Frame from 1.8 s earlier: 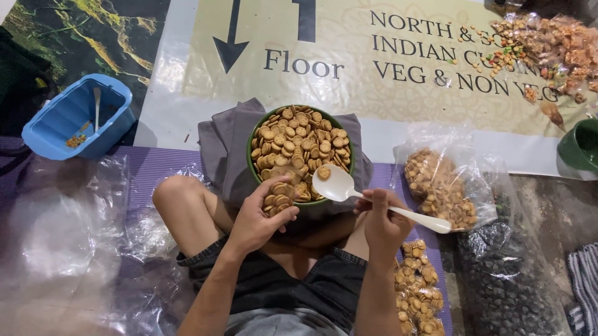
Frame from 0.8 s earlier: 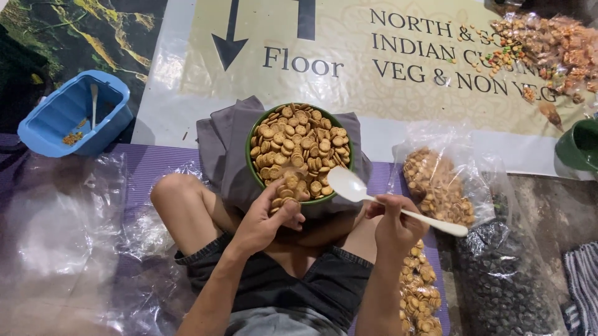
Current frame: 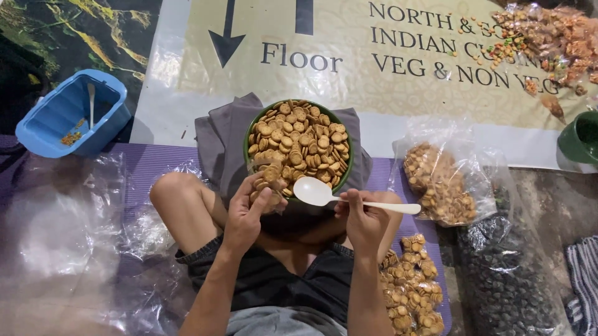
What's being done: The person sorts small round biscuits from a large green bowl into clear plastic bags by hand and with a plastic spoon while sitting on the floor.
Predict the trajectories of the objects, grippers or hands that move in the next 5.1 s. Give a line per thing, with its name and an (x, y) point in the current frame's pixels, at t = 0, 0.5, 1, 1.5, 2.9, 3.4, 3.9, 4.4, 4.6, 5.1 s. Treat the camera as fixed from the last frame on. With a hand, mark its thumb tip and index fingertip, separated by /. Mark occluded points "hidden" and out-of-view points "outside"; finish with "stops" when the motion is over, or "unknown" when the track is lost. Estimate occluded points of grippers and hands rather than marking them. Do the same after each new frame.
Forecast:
white plastic spoon: (353, 202) (352, 200) (360, 201) (369, 197) (336, 123) (340, 156) stops
small clear bag of biscuits: (268, 188) (268, 181) (273, 188) (288, 198) (264, 194) (278, 208) (287, 228) (293, 235) stops
left hand: (265, 189)/(268, 171) (265, 190)/(268, 171) (280, 196)/(276, 174) (302, 212)/(297, 178) (273, 203)/(271, 184) (279, 215)/(286, 194) (288, 237)/(293, 224) (293, 237)/(297, 228) (290, 233)/(295, 229) (289, 226)/(297, 217)
right hand: (346, 187)/(339, 196) (353, 182)/(340, 197) (357, 184)/(343, 192) (359, 187)/(354, 194) (325, 123)/(332, 122) (347, 173)/(367, 142) (329, 225)/(345, 200) (298, 246)/(301, 227) (301, 235)/(297, 231) (300, 230)/(296, 221)

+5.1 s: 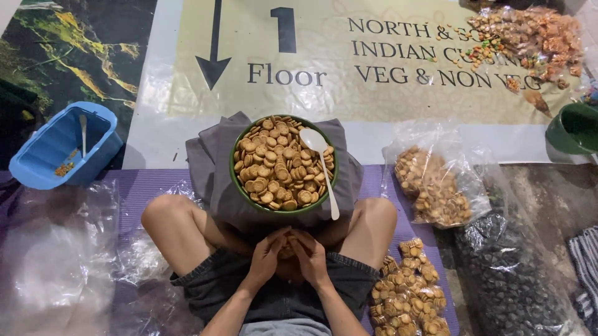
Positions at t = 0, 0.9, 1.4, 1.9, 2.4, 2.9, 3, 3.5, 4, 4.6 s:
small clear bag of biscuits: (287, 247) (289, 255) (292, 257) (308, 276) (330, 280) (418, 238) (405, 244) (394, 255) (396, 252) (398, 251)
left hand: (282, 240)/(290, 230) (277, 250)/(286, 244) (282, 247)/(281, 241) (298, 270)/(303, 241) (323, 267)/(334, 244) (303, 258)/(308, 252) (299, 259)/(305, 253) stops
right hand: (293, 242)/(289, 234) (306, 252)/(299, 249) (303, 249)/(298, 251) (324, 281)/(323, 269) (349, 277)/(345, 268) (423, 238)/(421, 242) (412, 235)/(410, 238) (402, 255)/(399, 262) (387, 255)/(384, 266) (394, 245)/(384, 241)

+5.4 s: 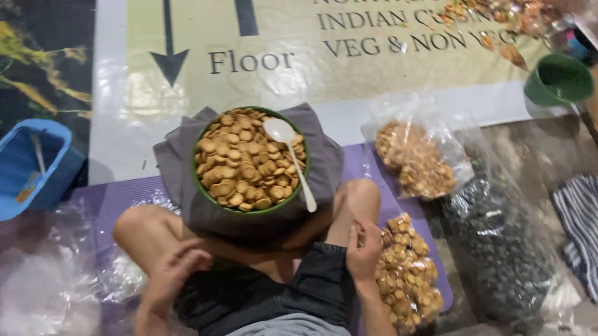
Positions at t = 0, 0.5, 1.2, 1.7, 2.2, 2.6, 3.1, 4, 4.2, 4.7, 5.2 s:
small empty clear plastic bag: hidden hidden hidden (111, 273) (70, 254) (193, 260) (210, 267) (207, 273) (207, 277) hidden hidden
left hand: (194, 254)/(202, 242) (153, 268)/(148, 269) (134, 263)/(130, 262) (120, 271)/(105, 266) (69, 267)/(56, 255) (182, 273)/(175, 247) (203, 254)/(206, 243) (201, 276)/(219, 244) (206, 286)/(224, 246) (230, 277)/(237, 244) (245, 283)/(250, 248)
right hand: (352, 230)/(356, 221) (306, 239)/(311, 236) (305, 240)/(310, 240) (306, 244)/(311, 243) (289, 254)/(289, 243) (204, 258)/(206, 216) (211, 244)/(207, 238) (235, 274)/(203, 263) (232, 275)/(209, 270) (222, 292)/(224, 287) (252, 290)/(238, 292)

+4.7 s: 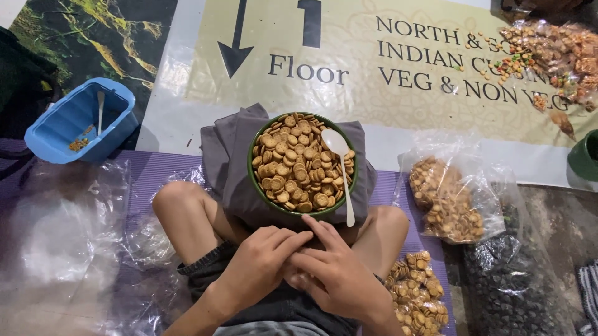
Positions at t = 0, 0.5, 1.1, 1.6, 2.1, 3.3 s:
white plastic spoon: (344, 174) (344, 174) (344, 174) (344, 174) (354, 144) (378, 152)
small empty clear plastic bag: hidden hidden (274, 213) (282, 174) (296, 129) (301, 141)
left hand: (294, 264)/(310, 234) (306, 273)/(323, 241) (277, 230)/(278, 186) (288, 181)/(285, 148) (299, 134)/(294, 106) (295, 151)/(302, 117)
right hand: (293, 275)/(294, 271) (315, 281)/(302, 279) (353, 205)/(352, 184) (348, 198)/(335, 190) (355, 150)/(347, 143) (384, 144)/(367, 152)

